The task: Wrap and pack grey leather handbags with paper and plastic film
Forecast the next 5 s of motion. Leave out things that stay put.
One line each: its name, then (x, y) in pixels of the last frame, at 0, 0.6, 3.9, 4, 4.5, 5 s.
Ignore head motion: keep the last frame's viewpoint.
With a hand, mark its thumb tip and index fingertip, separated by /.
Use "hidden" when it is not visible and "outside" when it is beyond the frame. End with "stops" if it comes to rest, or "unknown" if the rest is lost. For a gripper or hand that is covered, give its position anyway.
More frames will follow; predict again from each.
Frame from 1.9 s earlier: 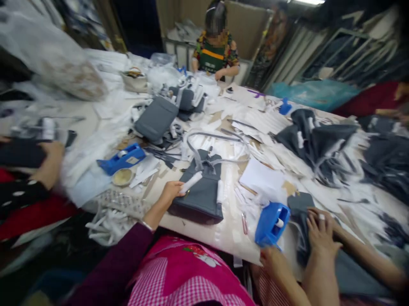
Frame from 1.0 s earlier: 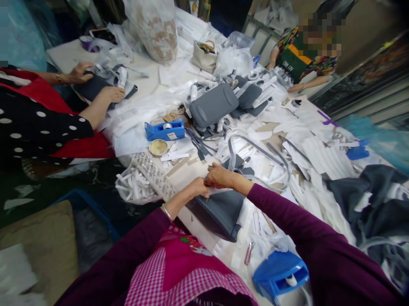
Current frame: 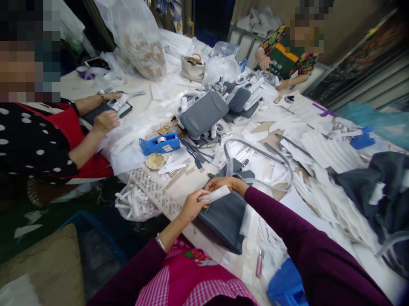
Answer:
grey leather handbag: (227, 212) (223, 203) (213, 210) stops
white foam wrapping sheet: hidden hidden (305, 141) (312, 143) (275, 172) (235, 192)
paper-wrapped folded strap: (215, 195) (204, 187) hidden hidden (210, 185) (205, 187)
left hand: (209, 201)/(210, 194) (207, 193)/(205, 190) unknown
right hand: (212, 194)/(209, 195) (213, 200)/(205, 191) (333, 145)/(329, 146) (342, 146)/(342, 145) (295, 191)/(302, 189) (252, 201)/(254, 191)

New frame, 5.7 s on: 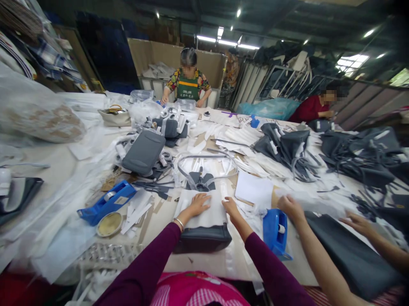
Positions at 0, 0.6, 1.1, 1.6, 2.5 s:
paper-wrapped folded strap: hidden (232, 222) (219, 227) (222, 223) (223, 221)
left hand: (209, 208)/(211, 199) (215, 209)/(212, 198) (214, 208)/(212, 197) (211, 208)/(212, 197) (215, 215)/(213, 202)
right hand: (222, 200)/(222, 195) (228, 230)/(226, 220) (222, 228)/(211, 227) (225, 223)/(222, 223) (222, 211)/(220, 211)

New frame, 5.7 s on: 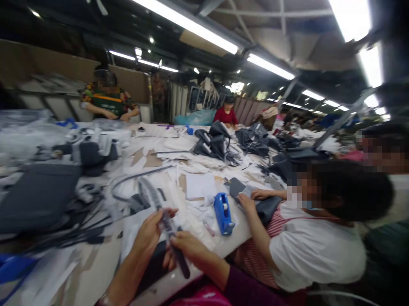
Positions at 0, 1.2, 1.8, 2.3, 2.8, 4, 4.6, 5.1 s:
grey strap in plastic film: (166, 223) hidden hidden (152, 199) (139, 208) (145, 205) (142, 206) (144, 208)

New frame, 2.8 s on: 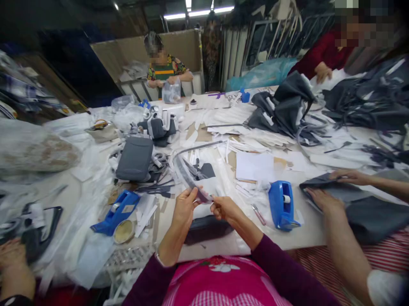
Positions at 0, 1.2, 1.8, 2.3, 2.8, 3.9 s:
grey strap in plastic film: (192, 182) (199, 182) (190, 186) (194, 187) (197, 187) (200, 188)
left hand: (199, 188)/(201, 188) (207, 203)/(206, 196) (164, 200)/(168, 192) unknown
right hand: (211, 196)/(211, 205) (208, 211)/(211, 214) unknown

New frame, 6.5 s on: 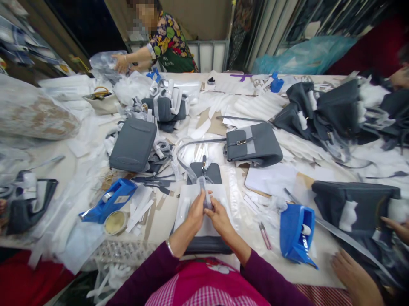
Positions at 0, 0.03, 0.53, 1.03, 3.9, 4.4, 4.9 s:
grey strap in plastic film: (204, 189) (205, 188) (203, 192) (205, 189) hidden hidden (210, 221)
right hand: (206, 211)/(205, 209) (206, 210)/(205, 209) (204, 206)/(202, 203) (208, 200)/(207, 202) unknown

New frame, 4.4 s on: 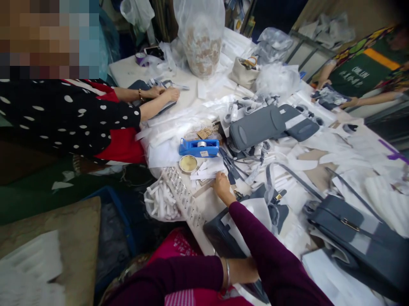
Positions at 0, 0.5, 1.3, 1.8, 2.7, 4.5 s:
grey strap in plastic film: hidden (271, 252) (291, 247) (291, 250) (281, 245) (281, 262)
small paper strip: (208, 178) (230, 190) (286, 266) (286, 264) (276, 265) (276, 272)
right hand: (214, 186)/(217, 177) (246, 194)/(243, 194) (297, 276)/(300, 282) (293, 273)/(288, 261) (281, 252)/(278, 257) (294, 265)/(278, 260)

